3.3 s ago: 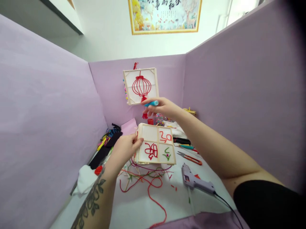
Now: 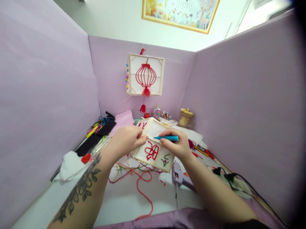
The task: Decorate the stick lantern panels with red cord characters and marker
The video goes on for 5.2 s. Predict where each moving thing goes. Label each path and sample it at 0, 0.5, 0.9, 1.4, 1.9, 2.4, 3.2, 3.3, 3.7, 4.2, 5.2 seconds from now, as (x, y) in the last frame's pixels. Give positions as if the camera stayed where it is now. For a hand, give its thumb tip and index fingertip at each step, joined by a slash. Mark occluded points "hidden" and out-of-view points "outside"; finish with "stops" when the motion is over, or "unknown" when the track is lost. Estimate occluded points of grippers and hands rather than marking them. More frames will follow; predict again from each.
blue marker: (167, 138) (169, 138) (170, 140) (173, 139) (175, 138) (175, 133) (170, 131) (172, 131) (172, 133) (173, 134) (174, 137)
right hand: (161, 139)/(160, 138) (164, 139)/(163, 139) (165, 141)/(163, 141) (167, 140)/(166, 141) (170, 139)/(169, 140) (169, 133)/(168, 131) (166, 131)/(164, 128) (166, 131)/(164, 129) (167, 133)/(166, 131) (169, 134)/(168, 134) (170, 139)/(169, 140)

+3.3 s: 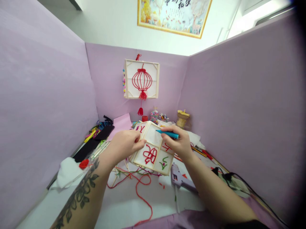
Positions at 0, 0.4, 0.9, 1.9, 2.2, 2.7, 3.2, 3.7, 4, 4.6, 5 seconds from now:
blue marker: (168, 134) (168, 135) (170, 136) (171, 139) (164, 135) (163, 136) (163, 138) (164, 141) (165, 142) (169, 142) (170, 141)
right hand: (163, 134)/(161, 131) (164, 135)/(162, 133) (166, 137)/(165, 137) (167, 141)/(166, 142) (159, 136)/(158, 133) (158, 136)/(157, 133) (159, 139)/(157, 137) (159, 142)/(158, 142) (161, 143)/(159, 143) (165, 143)/(164, 144) (167, 142)/(166, 143)

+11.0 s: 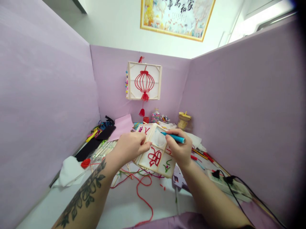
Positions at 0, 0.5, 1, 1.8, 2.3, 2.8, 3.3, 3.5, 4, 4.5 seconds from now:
stick lantern with cord characters: (155, 151) (155, 150) (156, 151) (156, 150) (156, 150) (159, 149) (159, 152) (157, 148) (162, 148) (153, 138)
blue marker: (174, 137) (168, 133) (169, 134) (168, 133) (169, 134) (194, 127) (156, 122) (156, 118) (172, 120) (179, 128)
left hand: (149, 143)/(141, 147) (150, 143)/(141, 147) (150, 143)/(141, 147) (150, 143)/(141, 147) (149, 143)/(141, 147) (147, 139)/(139, 144) (146, 133)/(140, 132) (139, 128)/(135, 129) (150, 159)/(147, 172) (138, 143)/(133, 150)
right hand: (167, 135)/(166, 133) (163, 133)/(162, 130) (163, 132)/(163, 130) (163, 133)/(161, 129) (165, 134)/(163, 131) (186, 128)/(183, 125) (157, 132)/(150, 128) (158, 128)/(153, 123) (166, 128)/(166, 120) (170, 131)/(173, 127)

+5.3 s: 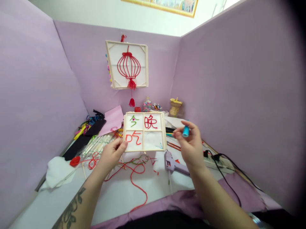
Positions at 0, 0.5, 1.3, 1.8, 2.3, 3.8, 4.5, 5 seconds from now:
blue marker: (186, 130) (164, 144) (160, 145) (161, 147) (164, 146) (173, 148) stops
right hand: (175, 133)/(178, 124) (159, 146)/(158, 144) (156, 146)/(154, 144) (156, 147)/(155, 146) (159, 147)/(157, 148) (167, 150)/(169, 152) stops

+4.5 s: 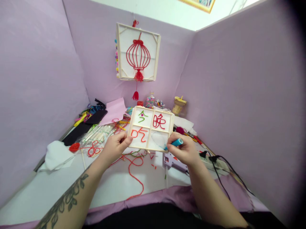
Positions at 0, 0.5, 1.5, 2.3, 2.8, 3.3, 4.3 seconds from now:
stick lantern with cord characters: (150, 130) (150, 130) (150, 129) (150, 128) (150, 128) (150, 128) (143, 122)
blue marker: (175, 144) (175, 143) (176, 141) (176, 142) (176, 141) (199, 132) (176, 138)
left hand: (132, 137)/(124, 145) (132, 137)/(124, 145) (132, 138)/(123, 145) (132, 138)/(124, 145) (132, 138)/(124, 145) (132, 137)/(124, 145) (127, 132)/(122, 141)
right hand: (169, 145)/(170, 148) (169, 145)/(169, 147) (169, 142)/(170, 144) (170, 143)/(171, 145) (170, 142)/(171, 144) (198, 128)/(200, 132) (169, 136)/(171, 136)

